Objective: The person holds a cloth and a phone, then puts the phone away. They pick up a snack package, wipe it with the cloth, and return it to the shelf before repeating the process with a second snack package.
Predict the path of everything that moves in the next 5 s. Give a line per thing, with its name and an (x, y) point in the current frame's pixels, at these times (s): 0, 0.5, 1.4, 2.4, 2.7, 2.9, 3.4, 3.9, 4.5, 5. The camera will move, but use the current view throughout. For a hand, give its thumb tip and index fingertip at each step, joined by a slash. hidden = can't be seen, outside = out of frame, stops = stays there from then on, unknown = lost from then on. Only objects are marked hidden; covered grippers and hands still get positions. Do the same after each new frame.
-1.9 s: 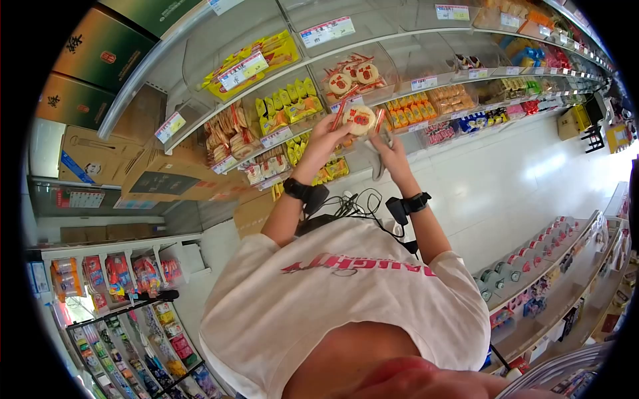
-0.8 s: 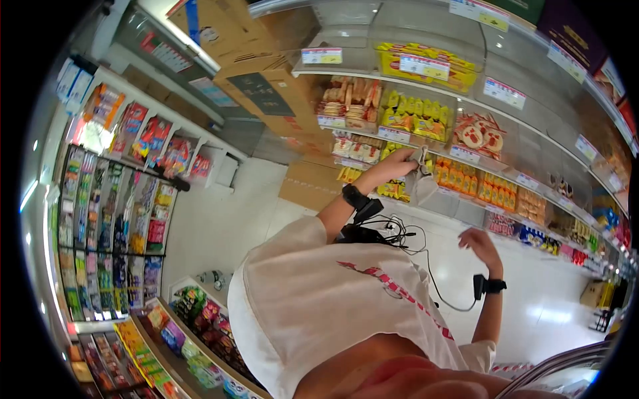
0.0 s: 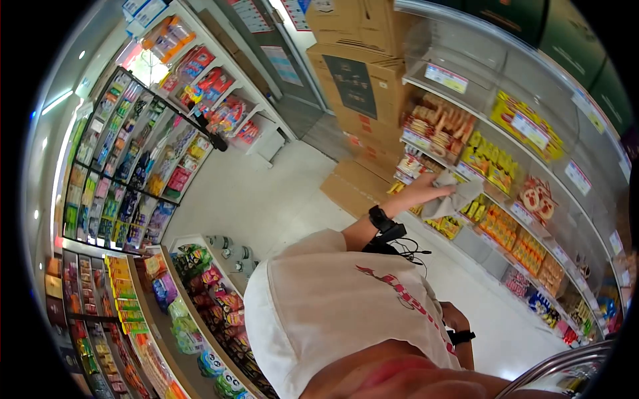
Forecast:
grey cloth: (450, 197) (434, 186) (428, 191) (442, 200) stops
black smartphone: hidden hidden hidden hidden hidden hidden hidden (445, 293) (483, 284) (484, 272)
left hand: (453, 190)/(451, 186) (437, 179)/(438, 179) (428, 183)/(428, 183) (441, 193)/(440, 193) (440, 192)/(441, 191) (438, 188)/(438, 189) (440, 188)/(439, 190) (441, 186)/(440, 188) stops
right hand: (433, 311)/(431, 307) (417, 304)/(421, 286) (414, 298)/(415, 294) (420, 297)/(420, 287) (418, 288)/(421, 284) (421, 298)/(423, 295) (417, 289)/(420, 285) (453, 301)/(457, 300) (469, 296)/(477, 285) (498, 284)/(478, 263)

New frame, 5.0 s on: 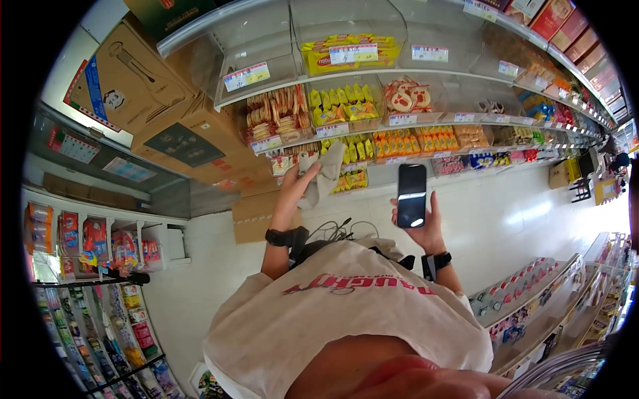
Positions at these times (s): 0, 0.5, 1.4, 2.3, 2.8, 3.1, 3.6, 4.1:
black smartphone: (411, 196) (435, 189) (435, 183) (436, 182) (433, 181) (429, 181) stops
right hand: (433, 193)/(401, 194) (446, 193)/(430, 182) (438, 196)/(430, 176) (441, 190)/(432, 174) (437, 195)/(429, 175) (437, 194)/(426, 174) (430, 187)/(423, 182) (434, 187)/(424, 178)

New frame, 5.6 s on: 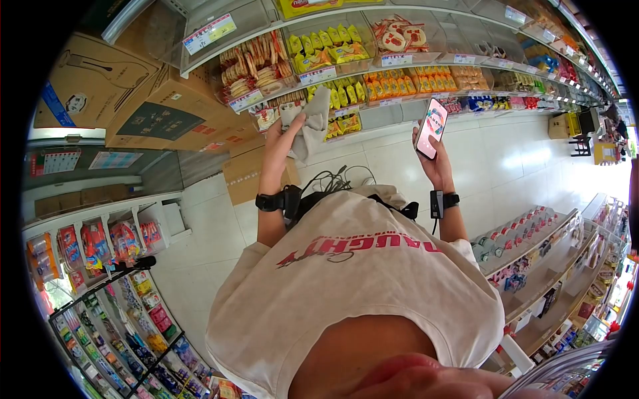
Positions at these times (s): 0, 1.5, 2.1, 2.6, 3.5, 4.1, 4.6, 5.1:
grey cloth: (310, 122) (308, 122) (306, 124) (301, 125) stops
black smartphone: (431, 128) (422, 138) (424, 128) (447, 130) (481, 147) stops
left hand: (301, 116)/(303, 115) (299, 116)/(301, 115) (298, 117)/(300, 116) (292, 119)/(295, 118) (286, 119)/(289, 119) (286, 120)/(290, 119) (287, 122)/(289, 121) (288, 123)/(293, 124)
right hand: (430, 138)/(427, 122) (447, 132)/(422, 124) (422, 138)/(422, 124) (447, 137)/(443, 125) (478, 150)/(478, 141) (479, 151)/(477, 142) (500, 158)/(485, 138) (494, 157)/(486, 139)

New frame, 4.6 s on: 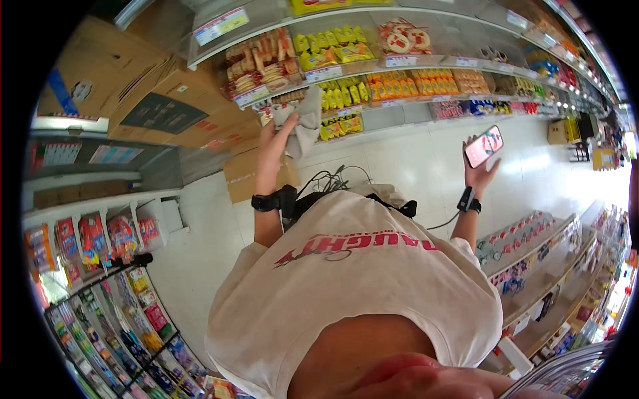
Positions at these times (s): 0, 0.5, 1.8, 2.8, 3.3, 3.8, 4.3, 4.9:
grey cloth: (304, 120) (303, 122) (374, 204) (295, 149) (274, 125) (351, 96) (388, 82) (363, 67)
black smartphone: (483, 147) (485, 150) (402, 209) hidden hidden hidden hidden hidden
left hand: (294, 116)/(295, 116) (294, 117)/(299, 118) (368, 211)/(377, 210) (308, 139)/(313, 131) (257, 114)/(274, 94) (318, 91)/(310, 78) (390, 94)/(375, 68) (350, 63)/(347, 55)
right hand: (500, 158)/(486, 139) (495, 158)/(487, 140) (418, 219)/(408, 216) (357, 204)/(355, 196) (318, 136)/(320, 111) (369, 88)/(369, 77) (401, 87)/(398, 59) (371, 74)/(366, 68)

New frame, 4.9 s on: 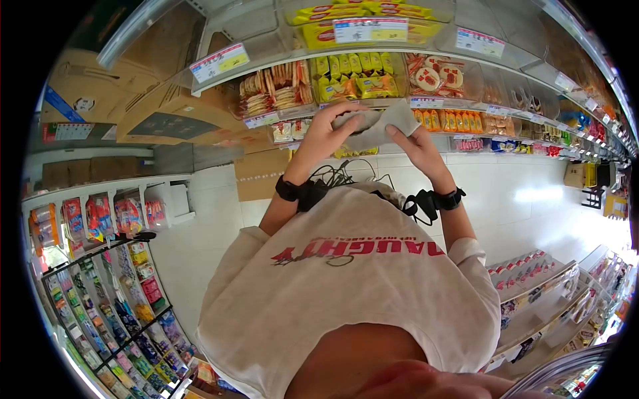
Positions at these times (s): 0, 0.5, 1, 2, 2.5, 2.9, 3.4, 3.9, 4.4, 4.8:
grey cloth: (379, 126) (356, 124) (360, 111) (309, 107) (293, 105) (212, 124) (237, 111) (218, 139) (233, 120) (295, 126)
round rice cracker pack with red trim: hidden hidden hidden hidden (240, 91) (228, 111) (208, 150) (203, 154) (222, 128) (287, 152)
left hand: (364, 123)/(363, 110) (340, 124)/(341, 104) (328, 110)/(347, 133) (255, 91)/(243, 86) (243, 95)/(243, 91) (231, 138)/(233, 134) (204, 167)/(212, 154) (178, 159)/(195, 135) (210, 147)/(227, 119) (294, 154)/(302, 125)
right hand: (387, 135)/(383, 123) (351, 131)/(359, 117) (351, 121)/(353, 111) (309, 105)/(313, 96) (296, 103)/(297, 96) (226, 136)/(208, 121) (226, 116)/(227, 113) (216, 149)/(214, 132) (226, 135)/(230, 111) (300, 136)/(298, 109)

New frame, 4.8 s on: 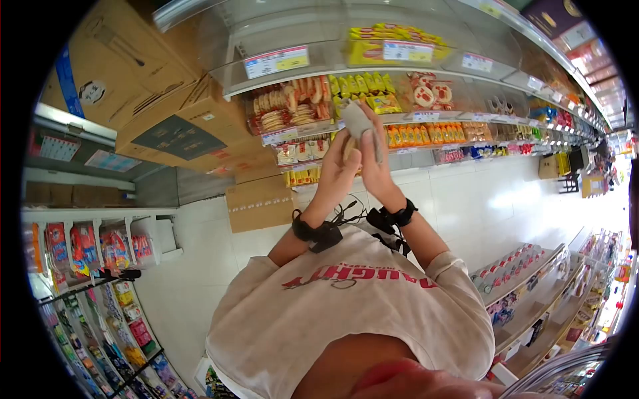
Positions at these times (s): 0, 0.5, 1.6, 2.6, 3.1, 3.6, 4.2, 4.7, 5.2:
grey cloth: (358, 123) (445, 166) (469, 169) (447, 156) (441, 148) (476, 161) (438, 138) (417, 148) (419, 157)
round rice cracker pack with red trim: (348, 148) (426, 184) (451, 172) (452, 137) (446, 126) (456, 157) (424, 151) (400, 172) (382, 153)
left hand: (358, 148)/(357, 125) (427, 180)/(425, 168) (453, 165)/(451, 160) (433, 125)/(447, 128) (446, 131)/(450, 129) (437, 143)/(435, 143) (416, 141)/(430, 135) (404, 169)/(408, 140) (386, 144)/(394, 144)
right hand: (368, 130)/(358, 110) (441, 168)/(442, 161) (467, 166)/(459, 165) (437, 178)/(442, 152) (444, 155)/(443, 137) (468, 160)/(472, 150) (426, 153)/(427, 135) (414, 149)/(391, 140) (416, 153)/(417, 150)

